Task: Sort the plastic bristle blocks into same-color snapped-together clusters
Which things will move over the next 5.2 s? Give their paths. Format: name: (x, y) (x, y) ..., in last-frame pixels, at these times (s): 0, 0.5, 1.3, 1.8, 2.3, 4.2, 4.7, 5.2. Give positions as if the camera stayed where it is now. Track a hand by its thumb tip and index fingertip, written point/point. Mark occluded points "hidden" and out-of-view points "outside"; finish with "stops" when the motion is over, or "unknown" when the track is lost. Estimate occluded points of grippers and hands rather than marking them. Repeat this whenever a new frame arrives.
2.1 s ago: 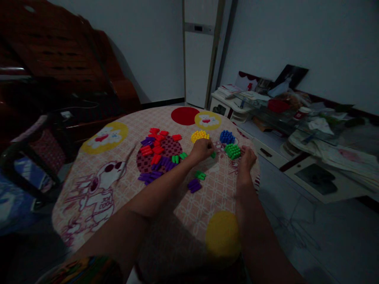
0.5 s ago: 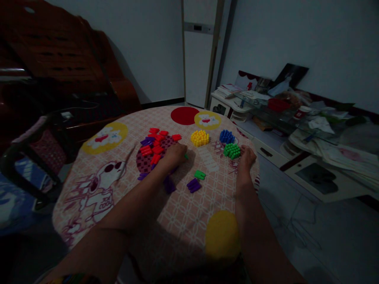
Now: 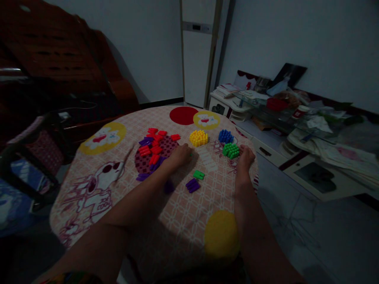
green bristle block: (184, 152) (184, 149) (230, 152) (231, 151) hidden hidden hidden hidden
green bristle block: (199, 174) (199, 174) (199, 174) (199, 174) (199, 174) (199, 174) (203, 173) (222, 155)
left hand: (189, 156)/(189, 154) (184, 152)/(186, 150) (230, 157)/(229, 153) (230, 157)/(231, 150) (178, 159)/(178, 156) (211, 146)/(214, 143) (201, 177)/(203, 174) (218, 154)/(223, 154)

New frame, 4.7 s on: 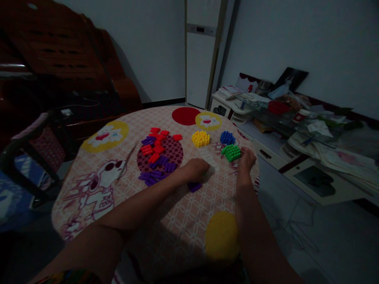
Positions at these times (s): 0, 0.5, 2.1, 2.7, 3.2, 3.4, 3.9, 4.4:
green bristle block: (204, 174) (224, 156) hidden hidden hidden hidden hidden hidden
purple bristle block: (171, 167) (171, 167) (171, 167) (177, 167) (204, 154) stops
purple bristle block: (163, 160) (163, 160) (163, 160) (163, 160) (164, 160) (165, 159) (185, 152) (190, 153)
left hand: (202, 177)/(205, 174) (220, 155)/(224, 155) (141, 139)/(143, 138) (150, 145)/(153, 143) (160, 162)/(166, 159) (160, 164)/(164, 160) (184, 152)/(185, 149) (191, 148)/(190, 152)
right hand: (247, 150)/(241, 148) (246, 149)/(240, 148) (233, 147)/(232, 144) (178, 171)/(174, 166) (205, 155)/(206, 157) (207, 154)/(208, 157) (189, 156)/(190, 158) (190, 156)/(190, 155)

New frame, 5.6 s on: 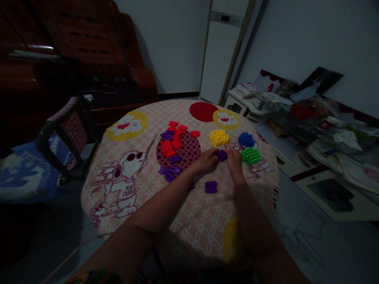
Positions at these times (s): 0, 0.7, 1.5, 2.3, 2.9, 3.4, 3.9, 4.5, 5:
purple bristle block: (211, 187) (214, 182) (235, 147) (227, 156) stops
purple bristle block: (166, 135) (166, 135) (166, 135) (166, 135) (171, 136) (175, 137) (196, 142) (214, 149) (218, 152)
left hand: (217, 160)/(223, 153) (212, 180)/(214, 178) (215, 151)/(213, 150) (218, 160)/(221, 152) (178, 134)/(178, 127) (176, 143)/(177, 139) (191, 145)/(195, 144) (209, 148)/(214, 148) (213, 155)/(218, 149)
right hand: (228, 147)/(222, 149) (234, 147)/(227, 147) (235, 149)/(232, 146) (231, 150)/(228, 159) stops

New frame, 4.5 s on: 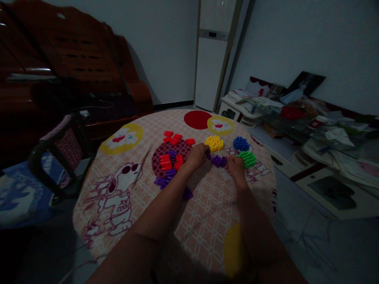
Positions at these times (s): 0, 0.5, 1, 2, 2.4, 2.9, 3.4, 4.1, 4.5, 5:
purple bristle block: (171, 173) (171, 173) (182, 165) (203, 150) (221, 152) (222, 156) hidden hidden hidden hidden
purple bristle block: (180, 184) (180, 184) (180, 184) (180, 184) (180, 184) (180, 184) (180, 184) (210, 177) (230, 168) hidden
left hand: (204, 155)/(210, 154) (209, 161)/(214, 155) (189, 158)/(192, 156) (203, 151)/(206, 149) (218, 151)/(223, 151) (217, 155)/(224, 155) (190, 174)/(195, 173) (204, 172)/(207, 170) (224, 165)/(224, 164) (209, 159)/(210, 155)

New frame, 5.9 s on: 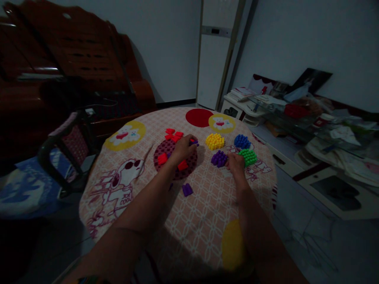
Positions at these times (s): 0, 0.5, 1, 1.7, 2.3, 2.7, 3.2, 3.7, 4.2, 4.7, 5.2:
purple bristle block: (194, 143) (205, 145) (213, 147) (214, 152) hidden hidden hidden hidden hidden hidden hidden
purple bristle block: (173, 157) (173, 157) (173, 157) (173, 157) (175, 156) (185, 145) (210, 154) (210, 155) hidden hidden hidden
left hand: (194, 146)/(196, 141) (206, 148)/(207, 146) (212, 150)/(215, 146) (214, 148)/(215, 150) (173, 159)/(174, 155) (186, 151)/(188, 148) (209, 155)/(211, 151) (208, 155)/(209, 152) (202, 152)/(205, 148) (173, 172)/(174, 167) (190, 154)/(191, 153)

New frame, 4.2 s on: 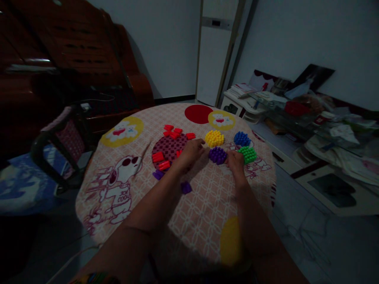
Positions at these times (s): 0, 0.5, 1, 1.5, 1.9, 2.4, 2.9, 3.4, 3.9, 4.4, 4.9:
purple bristle block: (158, 174) (158, 174) (158, 174) (158, 174) (158, 174) (158, 174) (172, 170) (186, 166) (198, 162) (215, 160) hidden
left hand: (201, 149)/(205, 145) (171, 169)/(173, 164) (189, 152)/(190, 150) (209, 164)/(207, 157) (210, 164)/(208, 158) (208, 164)/(205, 157) (164, 174)/(162, 169) (185, 170)/(186, 168) (197, 168)/(201, 165) (213, 162)/(215, 161) (198, 162)/(198, 162)

